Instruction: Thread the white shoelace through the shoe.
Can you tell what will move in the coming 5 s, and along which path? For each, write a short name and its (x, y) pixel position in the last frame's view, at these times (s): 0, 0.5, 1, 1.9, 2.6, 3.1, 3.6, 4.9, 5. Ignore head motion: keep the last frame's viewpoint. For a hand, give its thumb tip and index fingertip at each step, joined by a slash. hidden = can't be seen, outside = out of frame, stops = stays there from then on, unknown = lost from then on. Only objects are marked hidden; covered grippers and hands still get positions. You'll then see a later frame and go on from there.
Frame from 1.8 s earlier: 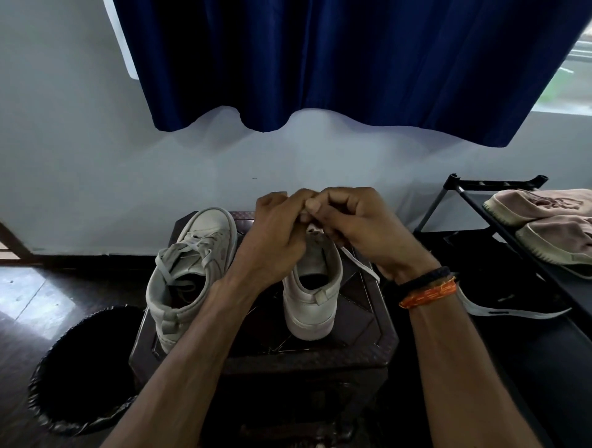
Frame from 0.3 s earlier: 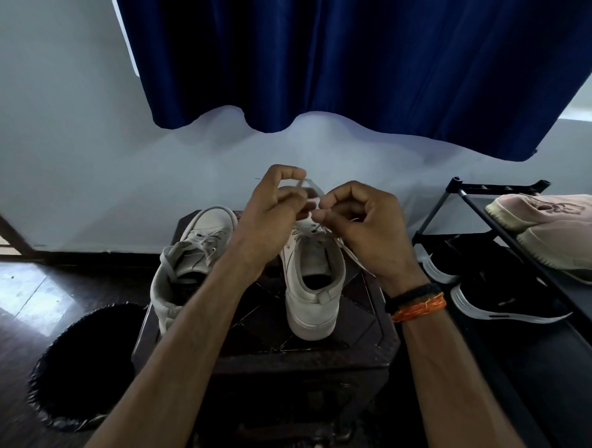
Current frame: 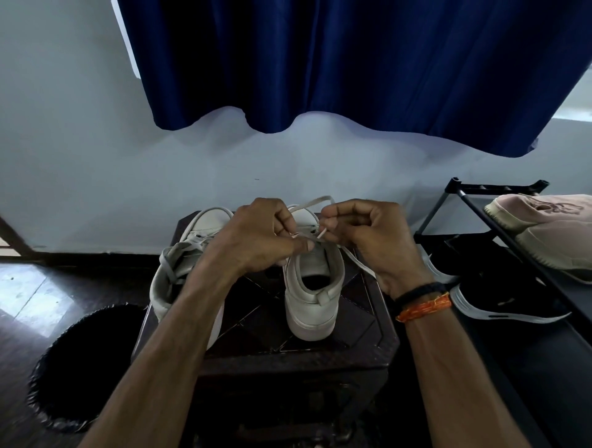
white sneaker: (313, 275) (311, 277) (308, 278) (307, 277) (298, 276) (299, 276) (306, 276) stops
white shoelace: (312, 229) (299, 228) (294, 229) (295, 229) (281, 234) (282, 242) (304, 239) stops
left hand: (312, 246)/(295, 233) (287, 247)/(282, 251) (281, 249)/(285, 253) (286, 248)/(286, 251) (202, 192)/(212, 194) (222, 188)/(222, 182) (285, 257)/(291, 246) (291, 254)/(297, 244) (288, 252)/(293, 249)
right hand: (324, 225)/(325, 216) (308, 234)/(307, 222) (301, 236)/(302, 230) (304, 241)/(301, 235) (279, 251)/(317, 270) (279, 261)/(310, 275) (287, 266)/(308, 287) (317, 247)/(334, 246) (318, 245)/(335, 246)

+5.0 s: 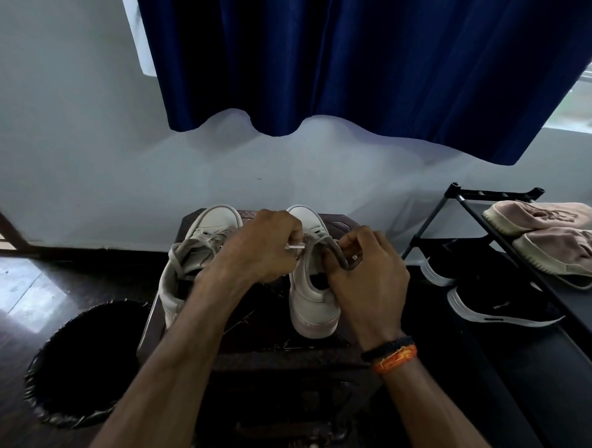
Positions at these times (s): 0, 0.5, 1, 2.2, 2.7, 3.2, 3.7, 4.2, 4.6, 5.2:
white shoelace: (307, 242) (310, 236) (339, 247) (351, 249) (366, 237) (358, 215) (345, 226) (335, 258) (325, 256) (330, 251)
left hand: (294, 251)/(299, 248) (302, 239)/(296, 222) (311, 270)/(314, 246) (323, 240)/(316, 236) (325, 249)/(322, 239) (353, 239)/(358, 204) (333, 232)/(336, 221) (320, 277)/(325, 266) (316, 257)/(318, 242) (320, 257)/(322, 243)
right hand: (323, 245)/(341, 246) (326, 252)/(352, 234) (332, 259)/(340, 230) (394, 281)/(390, 289) (403, 213)/(392, 193) (373, 212)/(361, 187) (375, 222)/(360, 220) (337, 263)/(329, 245) (334, 270)/(323, 259) (343, 258)/(340, 253)

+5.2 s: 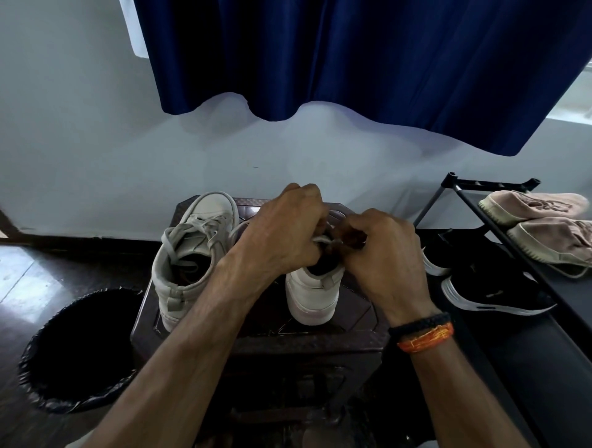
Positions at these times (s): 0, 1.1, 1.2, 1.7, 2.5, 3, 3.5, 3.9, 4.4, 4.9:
white shoelace: (326, 236) (319, 230) (312, 224) (307, 220) (300, 224) (292, 224) (303, 207) (315, 201) (320, 209) (303, 243)
left hand: (316, 243)/(318, 229) (317, 239)/(313, 230) (309, 244)/(308, 227) (301, 245)/(304, 225) (310, 251)/(290, 217) (300, 205)/(293, 224) (306, 167)/(303, 195) (296, 135)/(300, 155) (304, 159)/(303, 175) (293, 247)/(278, 246)
right hand: (339, 244)/(336, 239) (324, 234)/(326, 221) (328, 235)/(328, 225) (326, 232)/(326, 223) (318, 231)/(323, 228) (314, 232)/(321, 225) (307, 210)/(306, 216) (313, 225)/(304, 197) (319, 224)/(310, 208) (322, 245)/(306, 232)

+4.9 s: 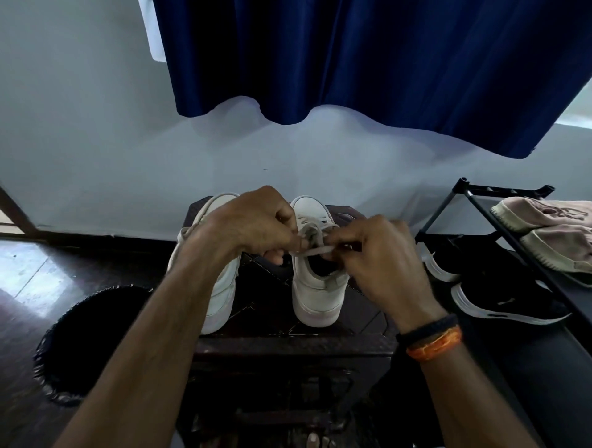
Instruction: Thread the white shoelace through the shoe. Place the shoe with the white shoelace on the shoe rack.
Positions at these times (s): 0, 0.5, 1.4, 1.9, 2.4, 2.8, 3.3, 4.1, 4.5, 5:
white sneaker: (220, 275) (220, 275) (220, 275) (220, 275) (220, 275) (220, 275) (220, 275) (202, 268) stops
white shoelace: (315, 245) (321, 238) (316, 232) (329, 232) (308, 227) (315, 226) (315, 226) (315, 226) (315, 226) (326, 234)
left hand: (305, 249)/(291, 247) (314, 255)/(319, 243) (309, 247)/(311, 223) (319, 257)/(313, 239) (312, 247)/(314, 222) (307, 248)/(311, 217) (307, 236)/(309, 216) (202, 257)/(205, 243) (199, 235)/(206, 232) (204, 237)/(210, 225)
right hand: (334, 247)/(318, 234) (318, 264)/(314, 258) (319, 257)/(321, 254) (336, 246)/(338, 227) (321, 237)/(328, 232) (326, 226)/(328, 220) (320, 227)/(325, 221) (210, 273)/(213, 260) (199, 262)/(221, 259) (354, 247)/(354, 235)

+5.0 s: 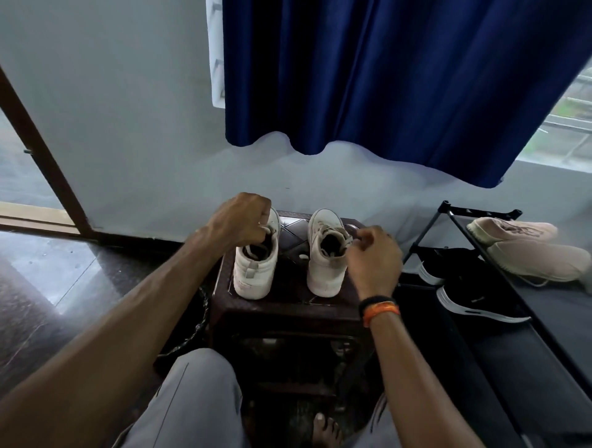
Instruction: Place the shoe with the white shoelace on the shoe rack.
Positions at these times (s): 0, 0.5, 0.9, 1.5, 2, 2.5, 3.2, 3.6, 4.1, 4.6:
white sneaker: (327, 251) (329, 255) (328, 257) (328, 259) (327, 256) (308, 255) (303, 270) (303, 270) (303, 270) (304, 255)
white shoelace: (339, 233) (337, 234) (342, 231) (346, 231) (317, 234) stops
left hand: (258, 232)/(262, 225) (320, 228)/(319, 225) (330, 229)/(332, 221) (335, 235)/(332, 228) (260, 248)/(248, 226) (258, 241)/(253, 225) (259, 238)/(250, 222) (261, 248)/(256, 240) (255, 240)/(249, 225) (256, 240)/(251, 245)
right hand: (357, 242)/(357, 235) (345, 243)/(343, 240) (350, 239)/(345, 237) (343, 239)/(343, 230) (334, 251)/(332, 236) (318, 256)/(319, 246) (278, 238)/(271, 228) (280, 229)/(278, 225) (274, 226)/(274, 227) (311, 228)/(318, 213)

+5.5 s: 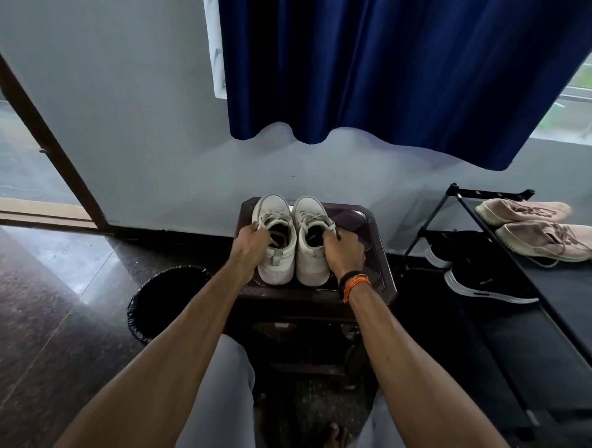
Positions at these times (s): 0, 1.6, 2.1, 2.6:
white sneaker: (312, 240) outside outside outside
white sneaker: (275, 239) hidden hidden outside
right hand: (328, 231)/(324, 237) outside outside outside

